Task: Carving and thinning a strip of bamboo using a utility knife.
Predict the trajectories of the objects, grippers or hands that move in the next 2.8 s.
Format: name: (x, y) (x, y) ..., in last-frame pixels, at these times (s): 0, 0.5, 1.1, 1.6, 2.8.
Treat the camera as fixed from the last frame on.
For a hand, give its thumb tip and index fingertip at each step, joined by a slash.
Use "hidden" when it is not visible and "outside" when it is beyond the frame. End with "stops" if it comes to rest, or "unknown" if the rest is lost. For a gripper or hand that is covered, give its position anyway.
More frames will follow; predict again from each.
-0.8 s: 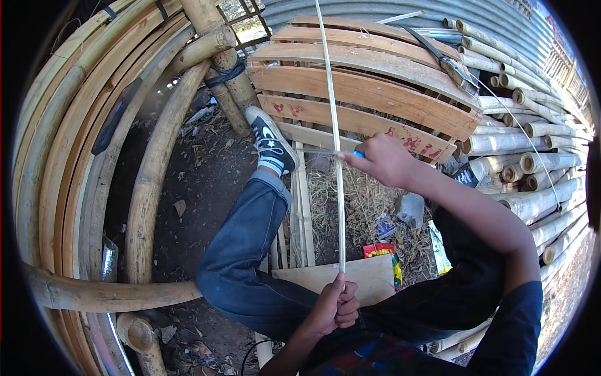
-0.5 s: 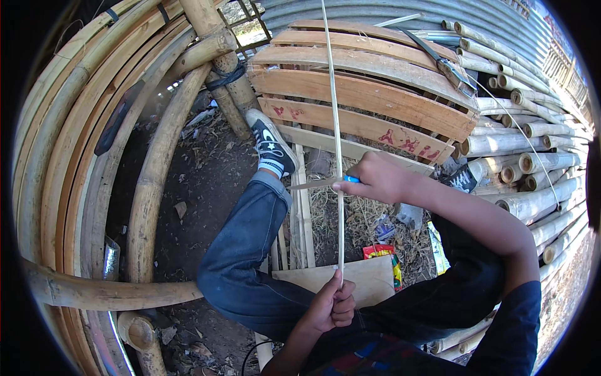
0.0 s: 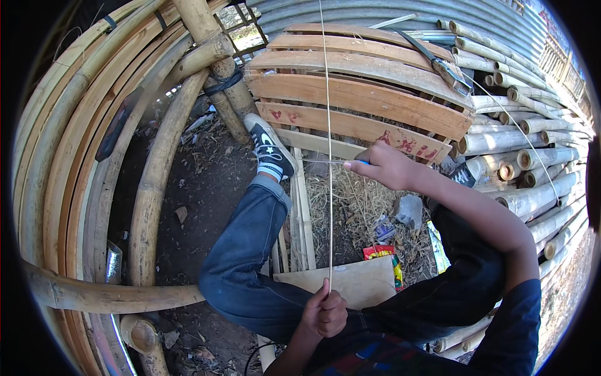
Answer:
long thin bamboo strip: (330, 146) (331, 153) (335, 156) (331, 162) (324, 156)
utility knife with blue handle: (342, 163) (340, 166) (339, 163) (346, 153) (326, 201)
left hand: (325, 280)/(320, 308) (323, 259)/(332, 275) (330, 252)/(331, 272) (327, 259)/(323, 282) (330, 249)/(339, 257)
right hand: (348, 162)/(368, 169) (343, 177)/(365, 185) (339, 174)/(370, 178) (347, 162)/(367, 171) (330, 204)/(357, 216)

